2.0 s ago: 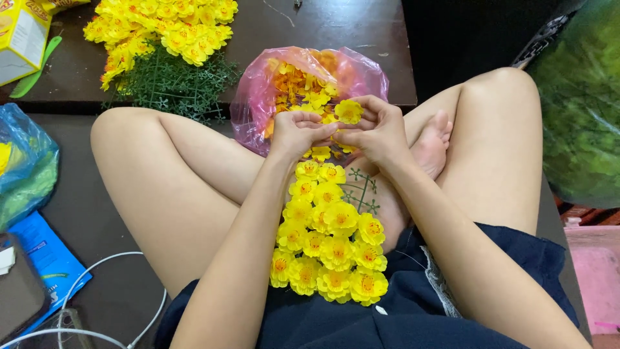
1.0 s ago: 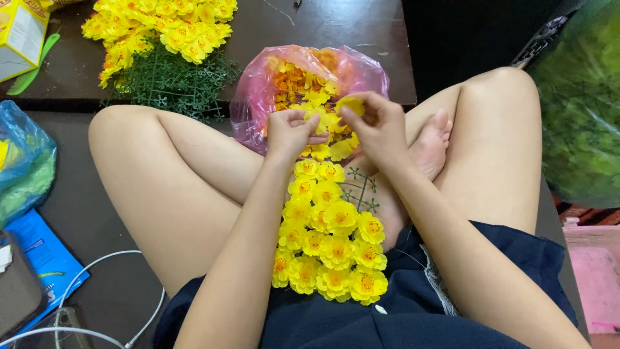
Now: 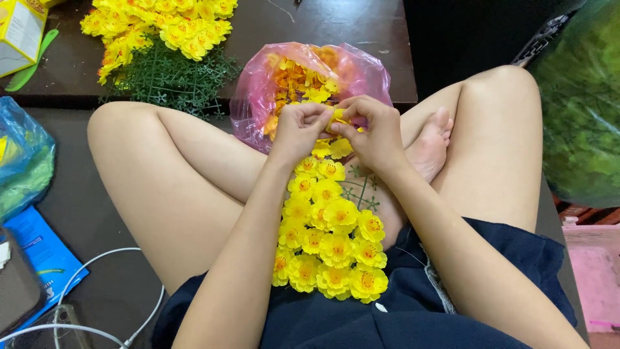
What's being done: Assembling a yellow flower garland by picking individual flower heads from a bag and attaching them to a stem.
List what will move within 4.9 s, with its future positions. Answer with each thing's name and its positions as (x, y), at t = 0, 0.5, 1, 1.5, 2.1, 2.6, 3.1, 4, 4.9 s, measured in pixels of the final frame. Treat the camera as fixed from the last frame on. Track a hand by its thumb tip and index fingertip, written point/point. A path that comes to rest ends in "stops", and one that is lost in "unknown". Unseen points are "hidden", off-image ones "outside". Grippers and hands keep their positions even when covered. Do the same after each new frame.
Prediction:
right hand: (336, 126)/(339, 116) (338, 124)/(346, 121) (339, 127)/(348, 125) (337, 126)/(344, 123) (339, 128)/(344, 124) (337, 127)/(344, 128) (336, 127)/(346, 126) (336, 127)/(346, 128) (342, 104)/(346, 105)

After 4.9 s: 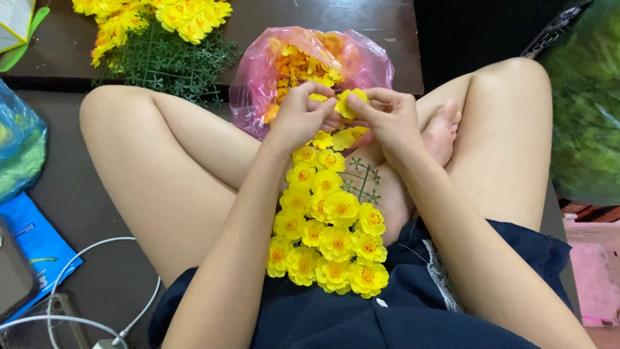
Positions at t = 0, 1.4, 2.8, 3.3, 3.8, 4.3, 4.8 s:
yellow flower garland on green plastic grid: (327, 224) (339, 211) (339, 215) (344, 219) (333, 213) stops
yellow flower head: (351, 103) (359, 170) (364, 168) (366, 170) (355, 174) stops
left hand: (332, 99)/(330, 93) (341, 171)/(346, 164) (355, 171)/(355, 161) (353, 173)/(357, 171) (285, 126)/(284, 121) (286, 132)/(282, 120) (306, 106)/(306, 100)
right hand: (348, 95)/(351, 95) (357, 181)/(361, 157) (355, 179)/(366, 167) (361, 181)/(373, 167) (339, 131)/(344, 121) (321, 123)/(320, 111) (352, 114)/(350, 107)

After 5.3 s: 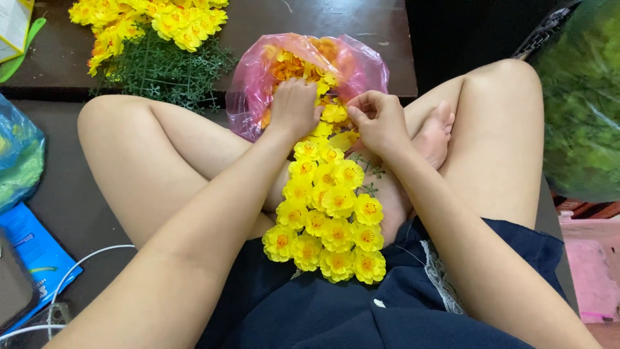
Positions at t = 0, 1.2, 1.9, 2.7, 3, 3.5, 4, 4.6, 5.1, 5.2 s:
yellow flower head: hidden (296, 91) (335, 103) (337, 103) (342, 104) (370, 90) (363, 95) (331, 103) stops
left hand: (321, 109)/(310, 100) (297, 91)/(278, 79) (331, 101)/(329, 97) (332, 102)/(336, 96) (333, 104)/(339, 98) (336, 151)/(341, 132) (345, 148)/(348, 130) (330, 96)/(327, 99) (329, 94)/(331, 91) (329, 94)/(331, 90)
right hand: (351, 109)/(351, 106) (348, 103)/(345, 104) (341, 107)/(344, 101) (337, 112)/(343, 106) (340, 110)/(348, 106) (365, 88)/(359, 81) (362, 94)/(355, 88) (336, 111)/(337, 103) stops

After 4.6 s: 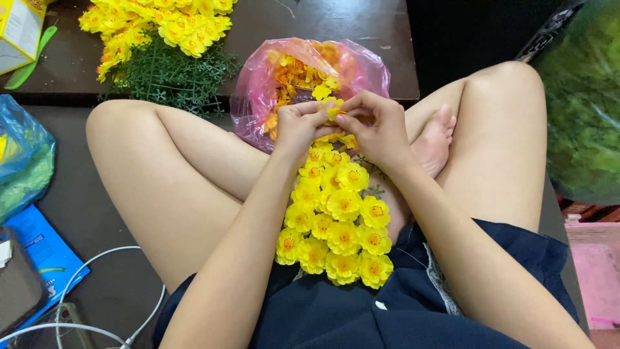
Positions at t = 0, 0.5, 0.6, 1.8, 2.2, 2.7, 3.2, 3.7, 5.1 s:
yellow flower head: (334, 109) (334, 109) (334, 110) (372, 94) (368, 99) (367, 101) (363, 102) (368, 101) (370, 103)
yellow fabric petal layer: hidden hidden hidden hidden hidden (317, 99) (320, 96) (342, 107) (338, 113)
left hand: (333, 102)/(330, 105) (332, 100)/(333, 98) (332, 101)/(333, 97) (314, 124)/(316, 115) (328, 120)/(333, 115) (312, 101)/(308, 101) (313, 96)/(318, 114) (337, 110)/(335, 130) (323, 119)/(338, 120)
right hand: (339, 117)/(340, 109) (337, 118)/(337, 108) (337, 118)/(337, 110) (377, 96)/(372, 84) (374, 104)/(367, 89) (367, 108)/(367, 97) (354, 103)/(356, 97) (351, 104)/(360, 96) (352, 114)/(362, 105)

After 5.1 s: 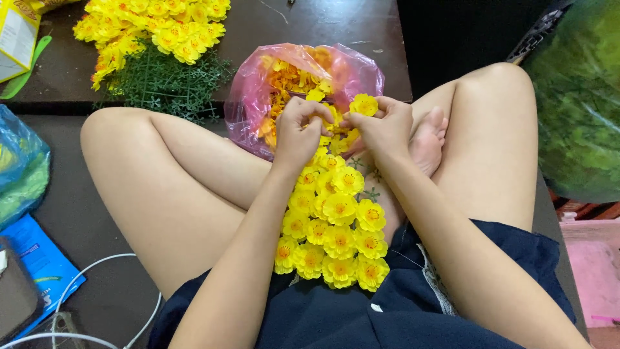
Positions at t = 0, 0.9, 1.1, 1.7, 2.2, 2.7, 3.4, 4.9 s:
yellow flower head: (363, 106) (360, 103) (360, 104) (374, 103) (354, 98) (365, 99) (328, 115) (334, 107)
left hand: (317, 122)/(332, 123) (328, 112)/(336, 123) (332, 114)/(339, 122) (319, 120)/(329, 127) (316, 117)/(327, 124) (332, 116)/(324, 112) (319, 103)/(318, 100) (325, 106)/(325, 107)
right hand: (346, 117)/(356, 108) (341, 117)/(347, 99) (334, 116)/(346, 100) (361, 117)/(373, 99) (331, 111)/(346, 94) (344, 102)/(355, 96) (328, 127)/(328, 112) (334, 110)/(346, 106)

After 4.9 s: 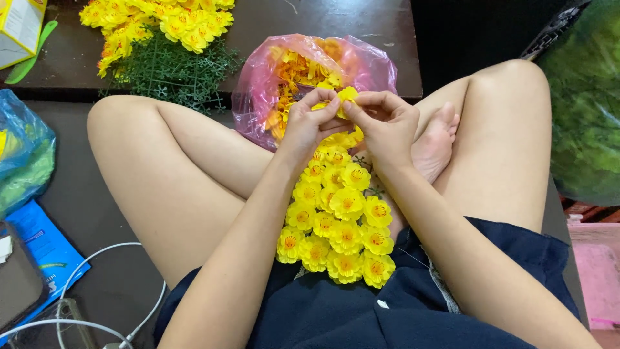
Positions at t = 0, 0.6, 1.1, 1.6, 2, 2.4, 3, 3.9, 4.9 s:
yellow flower garland on green plastic grid: (335, 215) (335, 215) (342, 216) (360, 213) (359, 215) (359, 214) (363, 212) stops
yellow flower head: (346, 100) (376, 94) (418, 131) (378, 161) (375, 165) (375, 169) (381, 166) (382, 166) (388, 162)
left hand: (337, 99)/(336, 99) (354, 120)/(349, 115) (394, 201)/(391, 199) (360, 169)/(372, 152) (358, 170)/(368, 155) (358, 167)/(370, 156) (363, 165)/(378, 154) (363, 165)/(380, 156) (374, 162)/(386, 153)
right hand: (346, 103)/(358, 99) (364, 98)/(373, 89) (411, 131)/(417, 119) (371, 175)/(383, 149) (369, 177)/(380, 165) (372, 177)/(378, 170) (381, 174)/(387, 168) (381, 172)/(385, 170) (388, 165)/(400, 161)

